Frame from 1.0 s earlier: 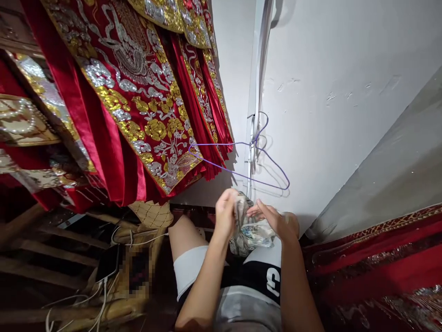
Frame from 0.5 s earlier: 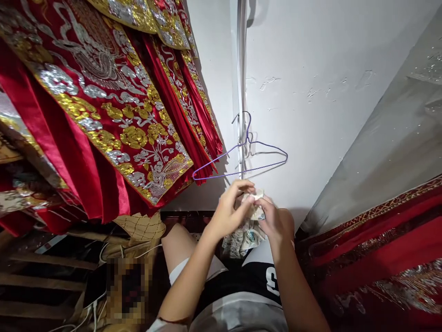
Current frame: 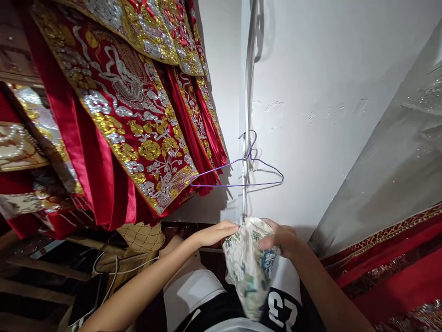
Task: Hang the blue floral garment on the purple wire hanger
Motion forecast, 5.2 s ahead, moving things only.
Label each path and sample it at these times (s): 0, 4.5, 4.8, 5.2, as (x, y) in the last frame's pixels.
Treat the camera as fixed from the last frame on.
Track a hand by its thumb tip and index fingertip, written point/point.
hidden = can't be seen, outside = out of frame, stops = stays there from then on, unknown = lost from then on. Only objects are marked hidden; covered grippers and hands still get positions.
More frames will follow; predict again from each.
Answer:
blue floral garment: hidden (226, 218) (233, 213) (230, 217)
purple wire hanger: (242, 172) (230, 162) (238, 171) (238, 172)

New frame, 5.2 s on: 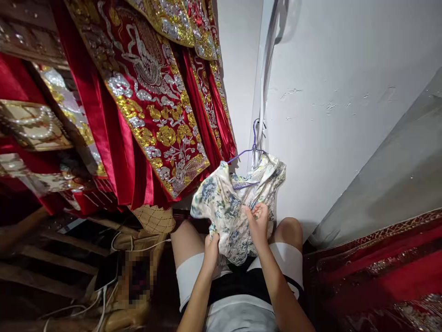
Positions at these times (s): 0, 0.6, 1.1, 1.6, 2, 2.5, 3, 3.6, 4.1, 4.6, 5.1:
blue floral garment: (238, 205) (243, 201) (252, 199) (251, 198) (246, 200) (255, 203) (253, 201) (267, 219) (257, 229) (247, 224) (242, 213)
purple wire hanger: (249, 162) (249, 162) (249, 162) (249, 162) (249, 162) (249, 162) (249, 162) (249, 162) (249, 162) (249, 162) (258, 164)
left hand: (220, 233)/(221, 233) (228, 233)/(226, 226) (242, 227)/(242, 224) (244, 229)/(244, 233) (247, 226)/(247, 231) (250, 172)/(251, 174) (207, 193)/(208, 200) (275, 222)/(276, 227) (243, 208)/(247, 220) (216, 230)/(214, 228) (207, 190)/(206, 193)
right hand: (249, 207)/(255, 206) (246, 222)/(247, 232) (240, 224)/(242, 235) (247, 213)/(248, 223) (259, 168)/(256, 178) (255, 179)/(254, 190) (247, 216)/(250, 227) unknown

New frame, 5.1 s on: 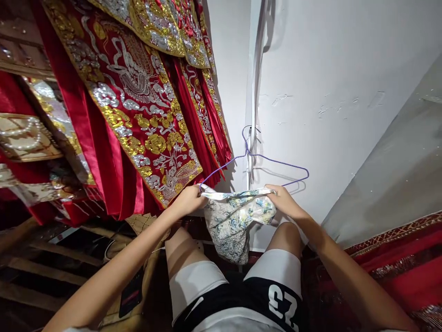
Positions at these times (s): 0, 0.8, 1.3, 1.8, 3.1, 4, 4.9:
blue floral garment: (236, 219) (239, 216) (250, 209) (250, 207) (248, 195) (246, 206) (250, 198)
purple wire hanger: (251, 170) (263, 166) (250, 163) (248, 159) (277, 154) (252, 166) (252, 166)
left hand: (202, 197)/(201, 200) (218, 169)/(222, 168) (213, 163)/(213, 160) (208, 161)/(208, 166) unknown
right hand: (266, 195)/(268, 199) (276, 189)/(282, 172) (291, 179)/(290, 191) (307, 171)/(283, 181) (289, 176)/(299, 146) (269, 207)/(273, 205) (247, 224)/(251, 236)

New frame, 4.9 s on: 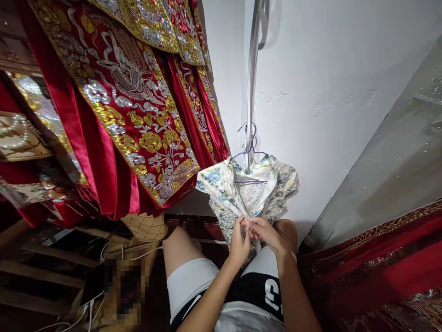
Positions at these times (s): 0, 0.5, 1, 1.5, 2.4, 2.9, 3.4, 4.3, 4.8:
blue floral garment: (247, 196) (246, 196) (246, 198) (250, 196) (248, 204) (249, 205) (261, 210) (235, 221) (244, 212)
purple wire hanger: (249, 164) (249, 164) (249, 164) (249, 164) (249, 164) (249, 164) (249, 164) (249, 164) (264, 166)
left hand: (248, 231)/(245, 218) (244, 221)/(243, 210) (246, 230)/(245, 218) (243, 227)/(243, 232) (252, 168)/(252, 170) (203, 199)/(204, 200) (274, 229)/(274, 235) (203, 214)/(193, 216) (213, 181)/(209, 180)
right hand: (244, 221)/(248, 233) (252, 201)/(252, 212) (252, 215)/(252, 222) (247, 207)/(248, 217) (256, 174)/(256, 183) (246, 219)/(248, 230) (260, 204)/(250, 214) (257, 187)/(252, 187) (274, 190)/(277, 196)

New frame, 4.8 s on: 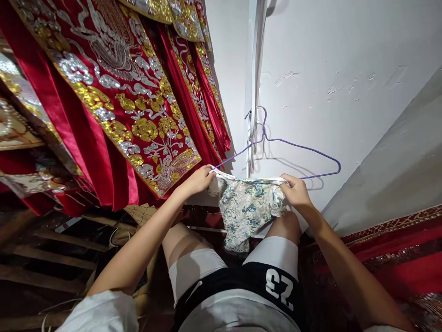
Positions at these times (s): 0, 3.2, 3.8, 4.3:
blue floral garment: (247, 205) (249, 188) (238, 204) (238, 197)
purple wire hanger: (271, 157) (257, 136) (247, 157) (247, 157)
right hand: (280, 183)/(283, 190) (287, 147)/(297, 130) (256, 203)/(252, 207) (246, 205)/(248, 218)

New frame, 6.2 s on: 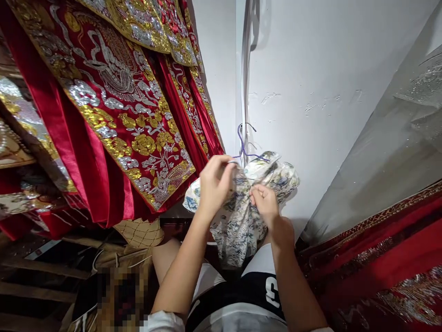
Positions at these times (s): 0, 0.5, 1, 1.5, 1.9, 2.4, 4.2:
blue floral garment: (242, 205) (245, 205) (246, 212) (247, 247) (237, 219) (245, 222) (253, 202)
purple wire hanger: (244, 159) (244, 159) (244, 159) (244, 159) (244, 159) (257, 173) (240, 158)
left hand: (229, 165)/(231, 165) (205, 201)/(206, 198) (224, 207)/(223, 211) (243, 213)/(250, 211) (208, 227)/(201, 234) (206, 192)/(207, 193) (218, 165)/(218, 165)
right hand: (252, 192)/(252, 200) (244, 228)/(249, 240) unknown

